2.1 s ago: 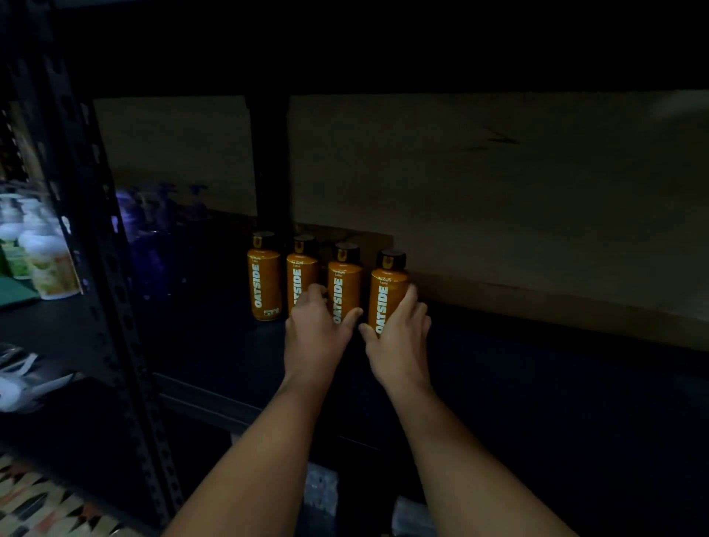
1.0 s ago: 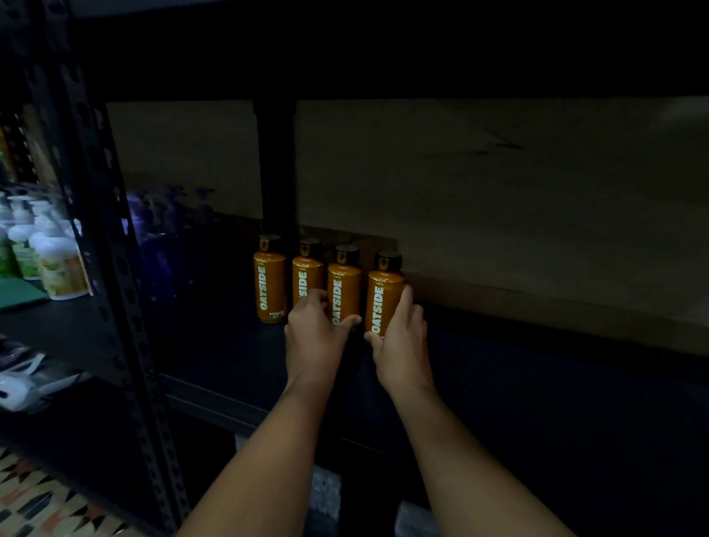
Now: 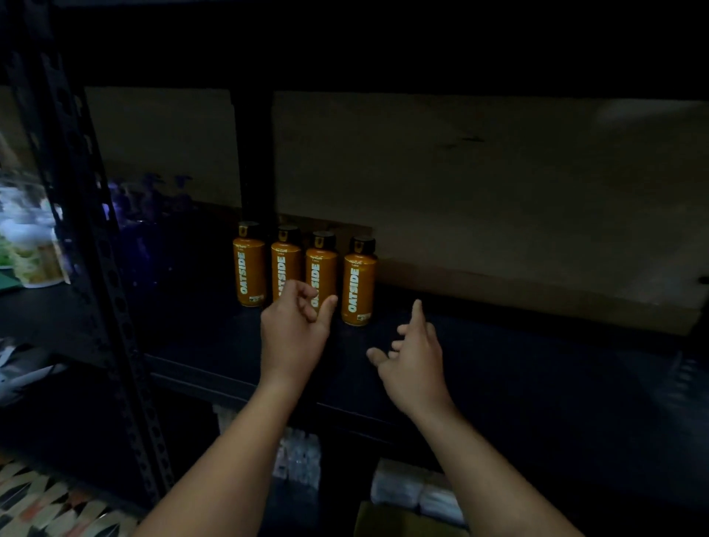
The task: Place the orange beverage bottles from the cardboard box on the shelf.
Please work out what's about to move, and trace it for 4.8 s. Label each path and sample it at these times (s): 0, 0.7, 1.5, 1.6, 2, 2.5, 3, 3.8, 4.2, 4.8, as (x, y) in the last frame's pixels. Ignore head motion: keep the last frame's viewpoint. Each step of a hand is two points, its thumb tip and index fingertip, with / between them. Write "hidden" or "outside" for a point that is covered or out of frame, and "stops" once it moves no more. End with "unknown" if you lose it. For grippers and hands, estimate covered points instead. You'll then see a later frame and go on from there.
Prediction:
orange Oatside bottle: hidden outside outside outside outside outside (523, 487) (494, 338) (485, 329) (482, 329)
orange Oatside bottle: hidden outside outside outside outside outside (634, 529) (567, 351) (556, 346) (553, 343)
left hand: (331, 298)/(316, 296) outside outside outside outside outside (566, 454)/(514, 453) (530, 327)/(494, 321) (499, 360)/(459, 282) (493, 373)/(476, 289)
right hand: (369, 348)/(417, 294) outside outside outside outside outside (604, 495)/(633, 460) (539, 341)/(582, 303) (537, 372)/(579, 309) (524, 382)/(570, 311)

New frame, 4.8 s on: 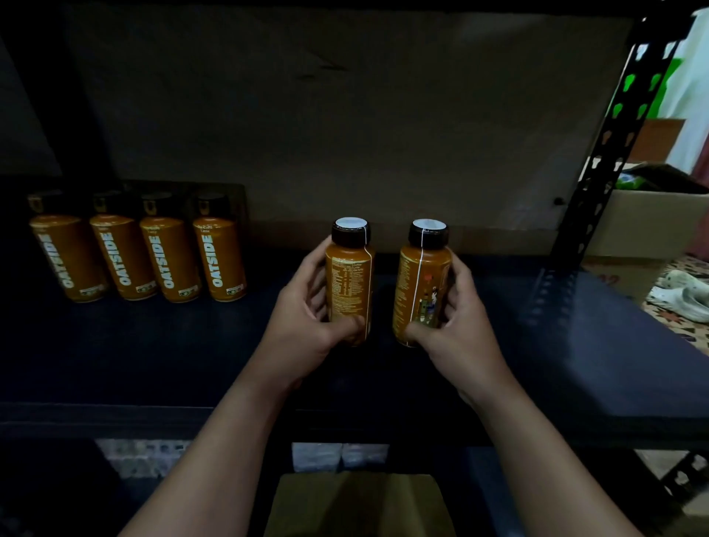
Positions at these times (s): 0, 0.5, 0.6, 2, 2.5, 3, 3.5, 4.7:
orange Oatside bottle: (349, 281) (347, 283) (346, 285) (301, 263) (270, 249) stops
orange Oatside bottle: (421, 283) (419, 283) (419, 283) (380, 275) (329, 251) (321, 251) (316, 249) (315, 250)
left hand: (365, 326)/(339, 239) (364, 340)/(342, 257) (369, 335)/(343, 262) (314, 289)/(278, 237) (286, 275)/(244, 239) (283, 272)/(250, 255) (284, 280)/(248, 253) (280, 282)/(238, 259)
right hand: (399, 328)/(435, 247) (394, 333)/(433, 249) (398, 333)/(429, 254) (354, 322)/(394, 250) (307, 290)/(349, 231) (306, 293)/(341, 231) stops

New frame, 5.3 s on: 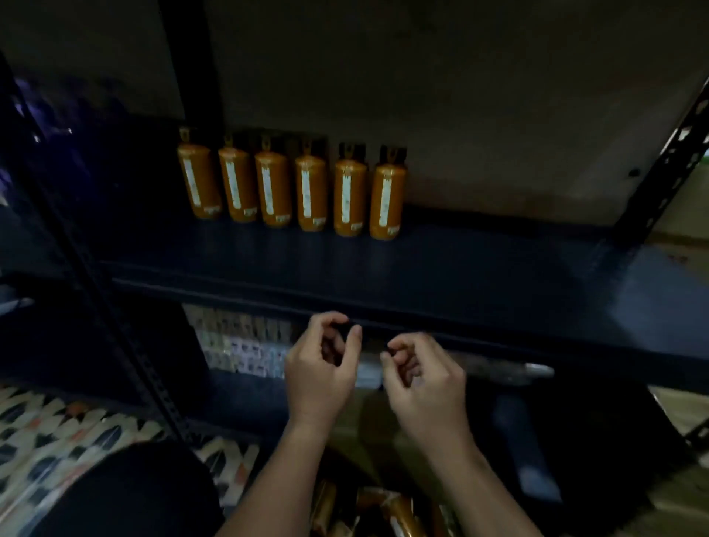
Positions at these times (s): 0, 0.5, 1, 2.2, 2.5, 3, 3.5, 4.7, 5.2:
orange Oatside bottle: hidden outside outside (379, 429) (406, 370) (417, 233) (416, 216) (406, 215) (404, 214)
orange Oatside bottle: hidden hidden outside (445, 468) (482, 412) (493, 259) (489, 227) (488, 230) (484, 232)
left hand: (354, 328)/(348, 323) outside/(334, 511) outside/(337, 519) (405, 430)/(376, 390) (440, 366)/(414, 326) (450, 228)/(429, 184) (450, 217)/(422, 168) (434, 249)/(393, 188) (433, 247)/(392, 190)
right hand: (386, 357)/(391, 351) outside/(426, 531) outside (452, 472)/(444, 424) (461, 362)/(472, 362) (478, 200)/(488, 208) (480, 196)/(486, 185) (454, 254)/(497, 206) (452, 267)/(491, 214)

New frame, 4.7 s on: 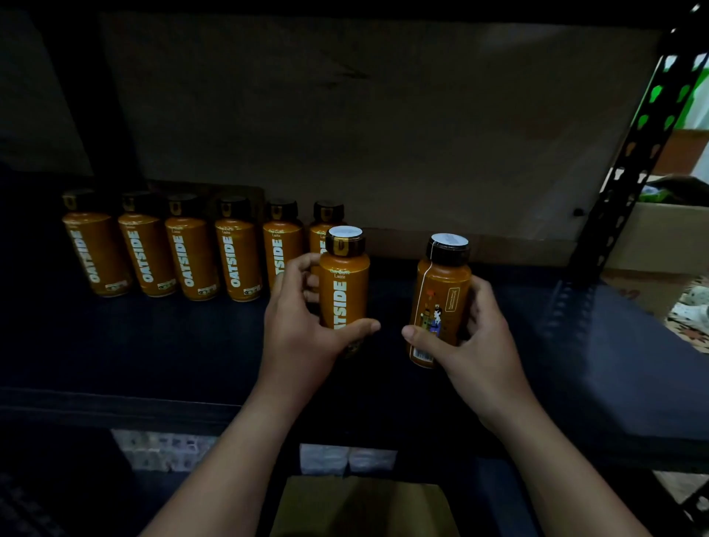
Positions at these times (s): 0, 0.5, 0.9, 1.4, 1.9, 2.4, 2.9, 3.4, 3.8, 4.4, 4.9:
orange Oatside bottle: (343, 290) (341, 290) (342, 290) (341, 290) (341, 290) (341, 291) (384, 270) (375, 258) stops
orange Oatside bottle: (440, 300) (437, 300) (436, 299) (433, 300) (424, 301) (421, 300) (442, 295) (443, 292) (431, 272) (418, 258) (420, 259)
left hand: (381, 327)/(327, 257) (379, 325)/(326, 260) (380, 324)/(327, 260) (379, 324)/(326, 259) (379, 324)/(327, 258) (367, 334)/(319, 264) (399, 304)/(363, 252) (388, 287)/(361, 271) stops
right hand: (405, 331)/(447, 271) (406, 344)/(442, 277) (400, 332)/(454, 275) (394, 335)/(444, 278) (388, 340)/(442, 267) (395, 333)/(443, 271) (416, 326)/(463, 271) (420, 322)/(465, 266) (410, 295)/(457, 245) (400, 297)/(447, 245) (401, 297)/(449, 245)

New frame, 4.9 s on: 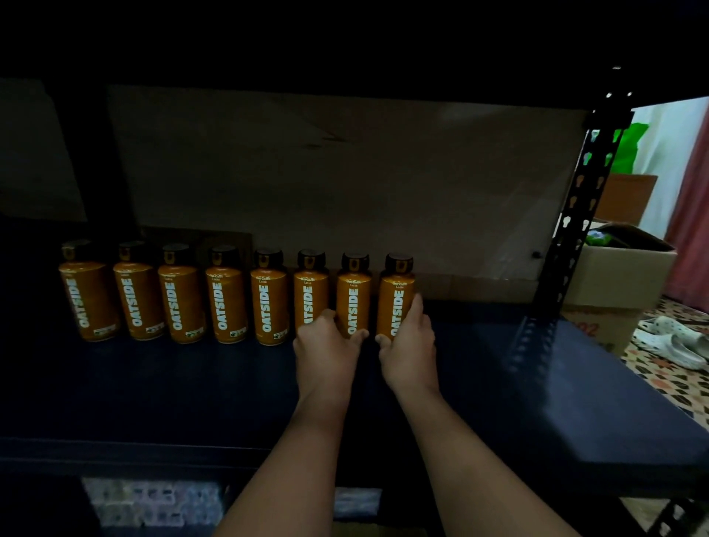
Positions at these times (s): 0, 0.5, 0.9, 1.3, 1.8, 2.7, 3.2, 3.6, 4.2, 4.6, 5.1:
orange Oatside bottle: (395, 300) (394, 300) (394, 283) stops
orange Oatside bottle: hidden hidden hidden hidden outside outside outside (302, 489) (315, 341) (319, 337) (326, 340)
orange Oatside bottle: hidden hidden hidden outside outside outside outside outside (404, 358) (404, 344) (402, 343)
left hand: (364, 328)/(337, 313) (365, 331)/(337, 320) (346, 352)/(336, 369) outside outside outside outside (293, 488)/(301, 384) (314, 331)/(300, 274) (320, 350)/(295, 282) (351, 377)/(315, 312)
right hand: (379, 336)/(421, 288) (380, 338)/(425, 287) (390, 376)/(411, 343) outside outside outside outside (426, 526)/(405, 402) (417, 359)/(401, 285) (407, 373)/(414, 300) (386, 382)/(402, 318)

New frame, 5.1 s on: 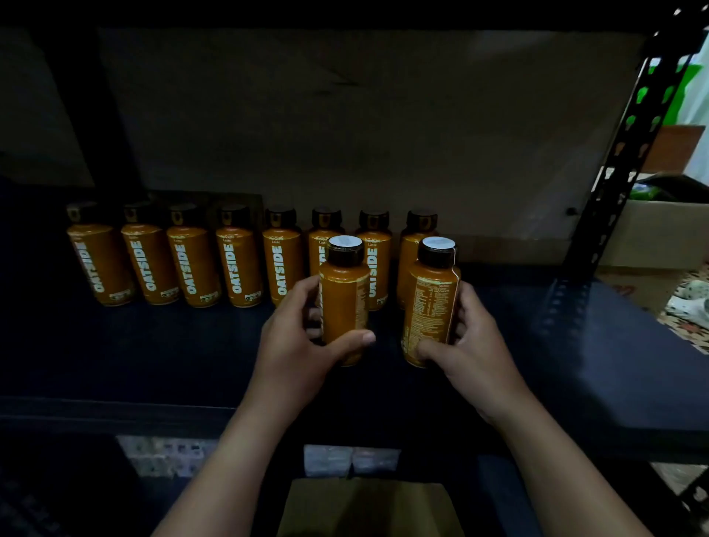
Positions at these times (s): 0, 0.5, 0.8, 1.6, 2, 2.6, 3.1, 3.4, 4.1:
orange Oatside bottle: (345, 301) (347, 303) (348, 303) (349, 302) (348, 302) (349, 301) (377, 304) (458, 296) (473, 265)
orange Oatside bottle: (430, 302) (429, 302) (429, 303) (427, 305) (424, 306) (426, 306) (445, 309) (539, 315) (586, 308)
left hand: (372, 340)/(333, 273) (360, 348)/(327, 272) (366, 345)/(328, 273) (363, 341)/(328, 271) (363, 340)/(330, 272) (368, 341)/(331, 270) (392, 341)/(356, 275) (471, 328)/(429, 272) (485, 288)/(451, 270)
right hand: (409, 345)/(426, 277) (411, 347)/(429, 279) (410, 349)/(431, 274) (405, 360)/(423, 288) (410, 362)/(422, 285) (380, 354)/(427, 282) (405, 349)/(445, 285) (481, 351)/(534, 291) (527, 341)/(576, 287)

